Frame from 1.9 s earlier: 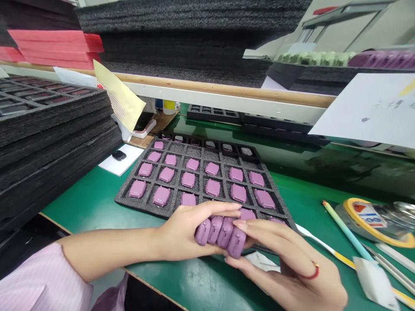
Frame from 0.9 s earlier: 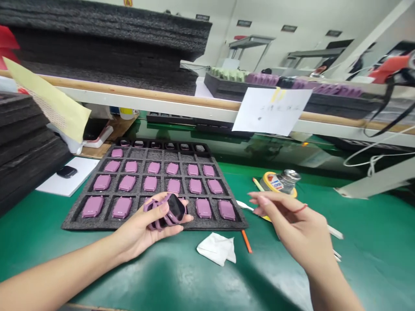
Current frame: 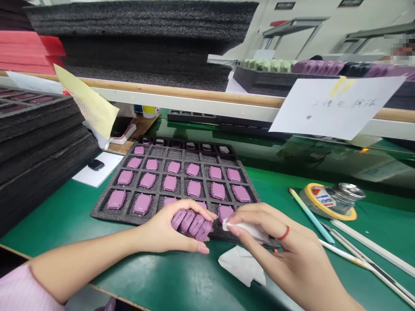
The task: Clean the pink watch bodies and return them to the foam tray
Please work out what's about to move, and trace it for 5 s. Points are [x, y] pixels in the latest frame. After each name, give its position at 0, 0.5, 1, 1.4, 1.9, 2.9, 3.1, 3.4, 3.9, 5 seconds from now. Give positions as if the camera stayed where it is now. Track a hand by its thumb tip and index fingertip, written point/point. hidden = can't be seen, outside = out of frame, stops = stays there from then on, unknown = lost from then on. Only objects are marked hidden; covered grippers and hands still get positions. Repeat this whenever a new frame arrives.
white cleaning cloth: [243, 265] [243, 265] [243, 265] [243, 265] [243, 265] [243, 265] [243, 265] [243, 265] [224, 263] [217, 227]
white plastic tool: [248, 231] [216, 225] [218, 225] [218, 225] [220, 227] [229, 229] [226, 231] [282, 219] [323, 257] [323, 257]
left hand: [211, 258]/[209, 222] [211, 250]/[207, 219] [210, 250]/[211, 216] [209, 253]/[213, 218] [212, 253]/[213, 218] [211, 257]/[215, 220] [211, 254]/[213, 216] [211, 253]/[210, 215] [210, 253]/[209, 216] [210, 247]/[206, 213]
right hand: [235, 223]/[230, 225] [216, 220]/[208, 222] [217, 219]/[209, 222] [217, 220]/[209, 223] [214, 224]/[208, 223] [218, 224]/[214, 229] [216, 228]/[209, 227] [268, 213]/[263, 211] [233, 257]/[226, 263] [212, 212]/[212, 219]

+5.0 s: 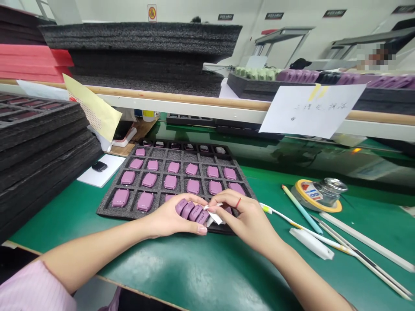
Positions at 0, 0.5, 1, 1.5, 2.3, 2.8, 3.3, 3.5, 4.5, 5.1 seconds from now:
pink watch body: [202, 217] [204, 221] [208, 230] [213, 241] [218, 246] [221, 240] [223, 236] [224, 235] [218, 239] [213, 233]
pink watch body: [195, 213] [196, 218] [198, 228] [203, 241] [207, 246] [211, 240] [213, 233] [214, 232] [209, 235] [204, 231]
pink watch body: [188, 209] [188, 215] [188, 226] [192, 240] [195, 248] [200, 243] [203, 230] [204, 228] [200, 232] [195, 230]
pink watch body: [181, 206] [180, 214] [178, 225] [180, 243] [184, 251] [189, 247] [195, 230] [195, 225] [191, 229] [185, 232]
white cleaning cloth: [215, 217] [221, 217] [223, 239] [222, 245] stops
left hand: [210, 236]/[206, 207] [213, 244]/[208, 208] [212, 260]/[211, 215] [216, 268]/[217, 234] [220, 275]/[228, 222] [218, 274]/[225, 215] [214, 272]/[212, 198] [224, 286]/[211, 190] [224, 285]/[221, 233] [217, 254]/[212, 219]
right hand: [211, 205]/[211, 212] [219, 204]/[218, 211] [210, 217]/[223, 231] [196, 264]/[194, 194] [222, 225]/[189, 212] [189, 272]/[195, 192] [189, 242]/[206, 188] [192, 238]/[209, 189] [191, 242]/[196, 206] [232, 234]/[224, 185]

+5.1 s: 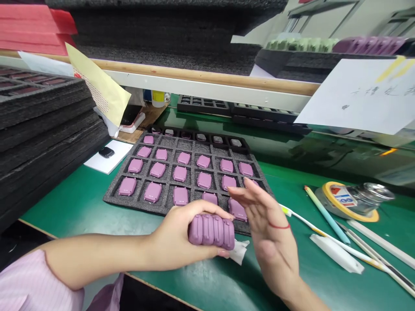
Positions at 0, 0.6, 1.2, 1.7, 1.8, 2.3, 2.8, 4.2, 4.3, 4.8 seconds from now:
pink watch body: [229, 234] [230, 240] [223, 225] [223, 233] [222, 234] [223, 234] [223, 231] [240, 188] [225, 191] [222, 193]
pink watch body: [219, 231] [219, 235] [211, 226] [206, 232] [205, 232] [206, 232] [206, 230] [205, 227] [208, 228] [212, 225]
pink watch body: [207, 229] [207, 233] [200, 225] [195, 229] [196, 229] [196, 230] [196, 228] [193, 230] [196, 229] [198, 226]
pink watch body: [196, 230] [196, 235] [190, 224] [187, 228] [188, 228] [188, 229] [188, 228] [184, 230] [186, 229] [189, 228]
left hand: [233, 258]/[228, 219] [231, 258]/[232, 224] [214, 206]/[228, 220] [211, 210]/[236, 227] [209, 211]/[234, 226] [211, 209]/[237, 228] [212, 211]/[227, 220] [213, 209]/[222, 219] [215, 212]/[222, 219] [210, 198]/[219, 229]
right hand: [257, 241]/[247, 182] [259, 212]/[247, 201] [223, 233]/[228, 236] [226, 251]/[243, 208] [212, 250]/[224, 208] [252, 231]/[270, 209] unknown

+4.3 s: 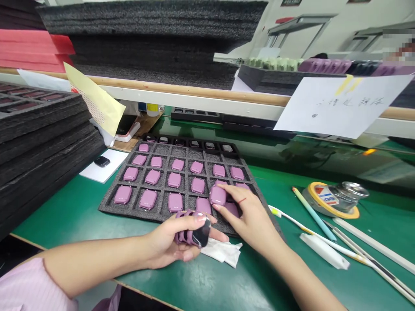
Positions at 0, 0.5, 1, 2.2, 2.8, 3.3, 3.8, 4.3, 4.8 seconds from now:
pink watch body: [218, 195] [210, 198] stops
pink watch body: [200, 232] [203, 228] [205, 233] [204, 231] [207, 238] [213, 225] [217, 192] stops
pink watch body: [189, 233] [191, 230] [190, 232] [191, 232] [193, 231] [194, 231] [196, 233] [198, 227] [203, 234]
pink watch body: [180, 234] [183, 233] [182, 234] [182, 234] [185, 226] [184, 236] [184, 240] [185, 233] [186, 236]
left hand: [206, 215]/[214, 222] [201, 202]/[211, 232] [202, 206]/[220, 227] [202, 206]/[217, 226] [209, 212]/[212, 233] [207, 206]/[212, 233] [207, 210]/[215, 233] [198, 197]/[207, 228] [206, 204]/[222, 230]
right hand: [218, 202]/[219, 185] [203, 241]/[207, 237] [256, 202]/[255, 206] [235, 263]/[210, 247] [199, 249]/[204, 218] [212, 229]/[213, 207] [218, 199]/[218, 183] [201, 236]/[202, 238] [252, 198]/[252, 205]

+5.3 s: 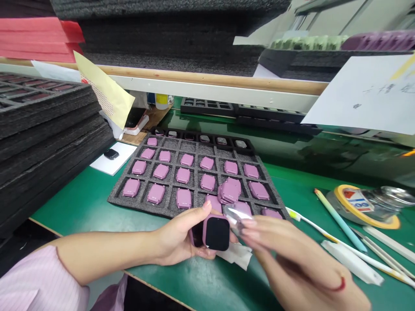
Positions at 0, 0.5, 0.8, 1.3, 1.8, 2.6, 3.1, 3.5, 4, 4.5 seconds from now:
pink watch body: [217, 232] [213, 229] [219, 238] [220, 228] [231, 188] stops
pink watch body: [197, 233] [196, 232] [200, 233] [198, 234] [203, 238] [210, 230] [211, 227] [214, 233] stops
left hand: [217, 200]/[229, 227] [216, 200]/[222, 225] [219, 204]/[221, 231] [222, 203]/[222, 229] [219, 201]/[216, 240] [211, 194]/[224, 232] [214, 193]/[221, 232] [215, 196]/[233, 237] [212, 194]/[233, 236] [217, 197]/[224, 234]
right hand: [247, 236]/[245, 230] [222, 251]/[214, 234] [211, 247]/[216, 216] [221, 233]/[224, 209] [237, 194]/[238, 177] [223, 232]/[225, 235] [214, 235]/[215, 238] [271, 205]/[265, 213] [262, 220]/[264, 218] [246, 265]/[222, 249]

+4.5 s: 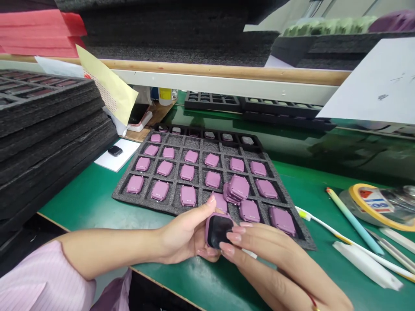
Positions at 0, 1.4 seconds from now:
pink watch body: [219, 232] [252, 191]
left hand: [224, 195]/[230, 232] [231, 208]/[228, 248]
right hand: [253, 265]/[229, 249] [241, 199]/[247, 181]

